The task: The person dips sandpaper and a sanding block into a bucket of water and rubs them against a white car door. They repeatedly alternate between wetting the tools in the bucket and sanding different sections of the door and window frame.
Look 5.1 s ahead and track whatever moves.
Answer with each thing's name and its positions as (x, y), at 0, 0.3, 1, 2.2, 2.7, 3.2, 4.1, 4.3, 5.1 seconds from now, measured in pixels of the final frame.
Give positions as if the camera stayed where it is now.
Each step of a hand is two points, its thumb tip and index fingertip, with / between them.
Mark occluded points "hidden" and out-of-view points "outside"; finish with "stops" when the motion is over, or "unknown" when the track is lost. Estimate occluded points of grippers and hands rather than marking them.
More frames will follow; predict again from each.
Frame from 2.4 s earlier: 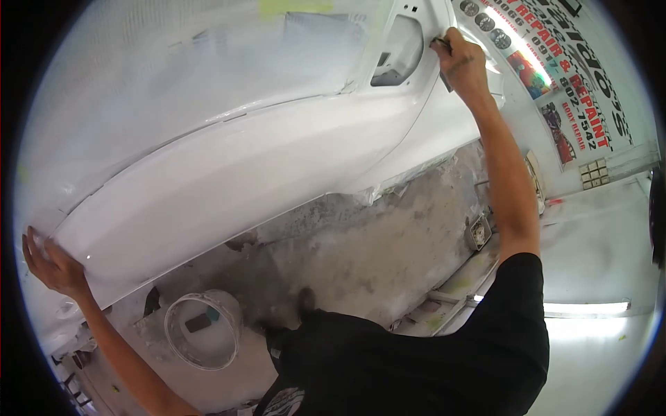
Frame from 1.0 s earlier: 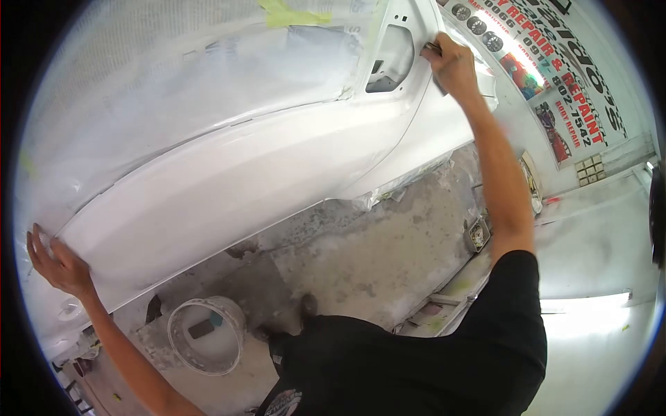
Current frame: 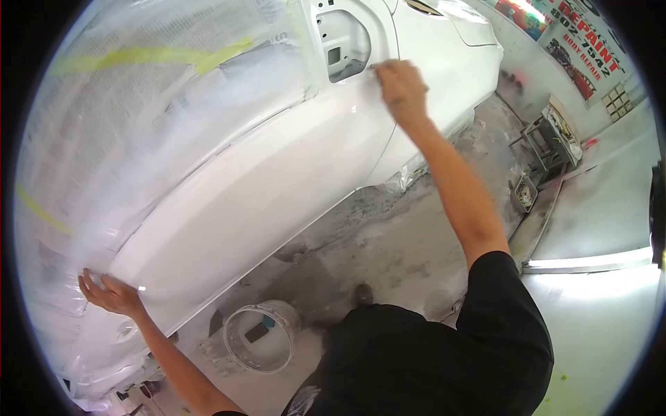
gray sandpaper wrapped around a yellow sanding pad: (381, 79) (354, 103) (358, 101) (259, 159) (270, 146) (238, 165) (146, 247) (239, 161) (285, 132)
right hand: (384, 77)/(376, 70) (350, 104)/(350, 96) (349, 111)/(336, 96) (248, 170)/(238, 158) (261, 160)/(249, 148) (231, 177)/(218, 167) (150, 264)/(136, 258) (230, 174)/(211, 160) (278, 147)/(258, 136)

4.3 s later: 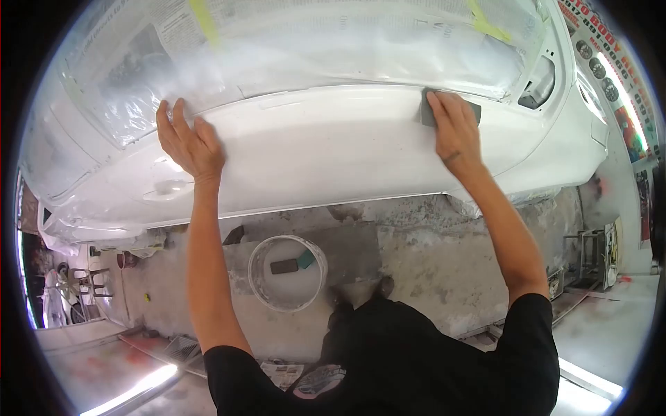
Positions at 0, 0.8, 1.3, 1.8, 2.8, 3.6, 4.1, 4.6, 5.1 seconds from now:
gray sandpaper wrapped around a yellow sanding pad: (450, 110) (481, 116) (474, 112) (354, 104) (181, 138) (119, 168) (138, 156) (173, 142) (227, 125)
left hand: (198, 117)/(181, 99) (201, 116)/(184, 96) (199, 119)/(183, 98) (179, 156)/(143, 146) (171, 181)/(134, 174) (174, 184)/(145, 172) (172, 182)/(139, 172) stops
right hand: (431, 113)/(426, 91) (468, 122)/(462, 103) (462, 121)/(456, 99) (345, 117)/(328, 94) (180, 150)/(164, 134) (121, 182)/(111, 173) (139, 173)/(132, 163) (171, 159)/(161, 154) (224, 141)/(204, 129)

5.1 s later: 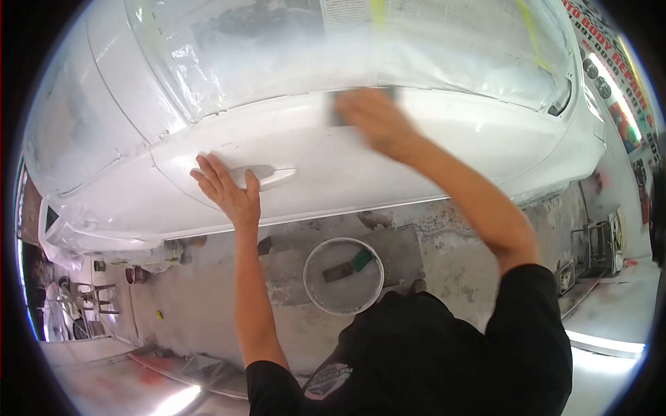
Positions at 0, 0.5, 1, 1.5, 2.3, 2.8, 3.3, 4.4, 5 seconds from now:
gray sandpaper wrapped around a yellow sanding pad: (363, 106) (399, 105) (403, 105) (485, 220) (477, 247) (480, 243) (492, 204) (357, 246) (240, 119)
left hand: (249, 172)/(211, 154) (246, 172)/(210, 154) (245, 172)/(211, 153) (320, 114)/(289, 99) (392, 121)/(383, 91) (429, 118)/(419, 91) (490, 214)/(481, 210) (359, 248)/(365, 244) (236, 128)/(245, 106)
right hand: (353, 122)/(337, 105) (387, 116)/(375, 101) (390, 117)/(381, 107) (487, 218)/(483, 208) (480, 246)/(476, 243) (482, 239)/(483, 240) (500, 193)/(497, 192) (372, 251)/(369, 241) (415, 120)/(399, 98)

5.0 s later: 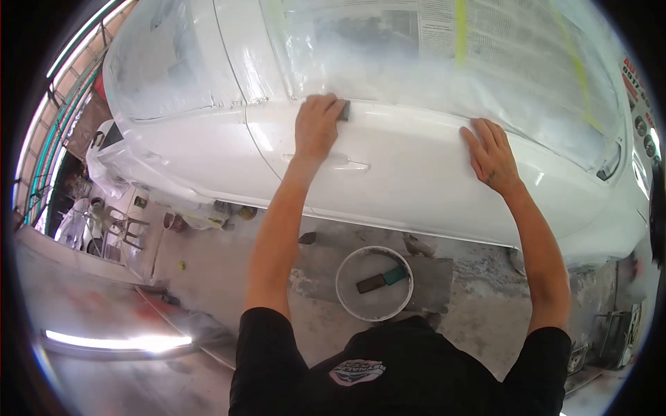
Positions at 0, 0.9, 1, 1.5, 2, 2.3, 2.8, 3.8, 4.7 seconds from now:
gray sandpaper wrapped around a yellow sanding pad: (335, 109) (326, 113) (368, 115) (269, 112) (283, 111) (278, 112) (381, 116) (469, 136) (492, 139)
left hand: (329, 115)/(342, 100) (324, 122)/(332, 103) (362, 123)/(374, 106) (264, 122)/(272, 103) (279, 123)/(288, 106) (277, 121)/(287, 103) (376, 121)/(386, 107) (461, 142)/(472, 135) (494, 147)/(500, 140)
right hand: (476, 151)/(466, 128) (476, 151)/(469, 132) (475, 152)/(466, 133) (475, 148)/(466, 130) (476, 149)/(466, 130) (475, 151)/(466, 131) (474, 152)/(467, 130) (531, 181)/(523, 159) (543, 180)/(536, 162)

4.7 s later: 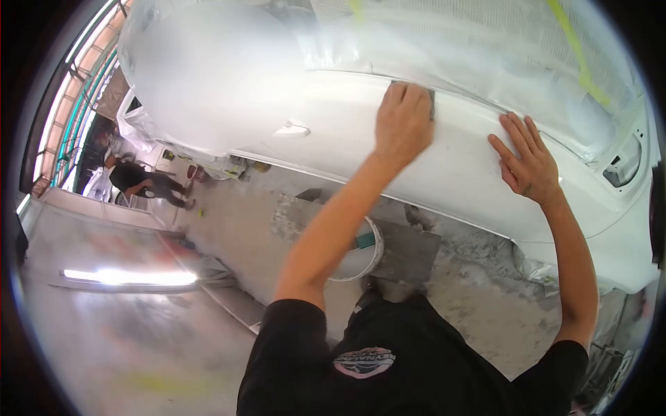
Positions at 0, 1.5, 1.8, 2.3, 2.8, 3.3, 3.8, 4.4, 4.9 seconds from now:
gray sandpaper wrapped around a yellow sanding pad: (415, 100) (394, 89) (419, 100) (436, 108) (484, 126) (516, 140) (524, 143) (558, 162) (497, 127)
left hand: (420, 109)/(426, 101) (403, 104)/(404, 101) (418, 112)/(424, 106) (429, 113)/(437, 101) (472, 130)/(484, 119) (506, 146)/(519, 136) (514, 149)/(530, 136) (551, 169)/(565, 153) (497, 140)/(514, 122)
right hand: (510, 160)/(493, 134) (516, 153)/(498, 131) (513, 149)/(495, 126) (507, 159)/(495, 132) (527, 176)/(519, 151) (594, 214)/(599, 195) stops

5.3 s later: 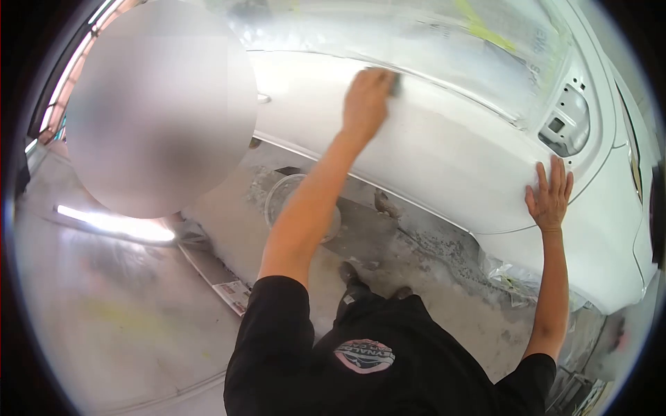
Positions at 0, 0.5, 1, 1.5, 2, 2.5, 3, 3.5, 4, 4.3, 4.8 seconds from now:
gray sandpaper wrapped around a yellow sanding pad: (387, 83) (372, 237) (324, 241) (293, 237) (314, 206) (303, 224) (459, 136) (483, 131) (456, 129) (501, 148) (516, 154)
left hand: (385, 88)/(394, 76) (373, 237)/(372, 239) (279, 234)/(285, 224) (166, 298)/(175, 287) (242, 248)/(248, 237) (247, 197)/(255, 191) (287, 85)/(302, 78) (295, 86)/(311, 78) (296, 86)/(312, 77) (313, 92)/(334, 86) (315, 90)/(336, 83)
right hand: (533, 185)/(541, 162) (376, 247)/(378, 223) (326, 243)/(327, 240) (297, 234)/(294, 225) (309, 211)/(311, 203) (295, 227)/(302, 225) (447, 129)/(474, 127) (470, 121)/(494, 121) (426, 108)/(455, 111) (488, 133)/(511, 136) (503, 141)/(527, 153)

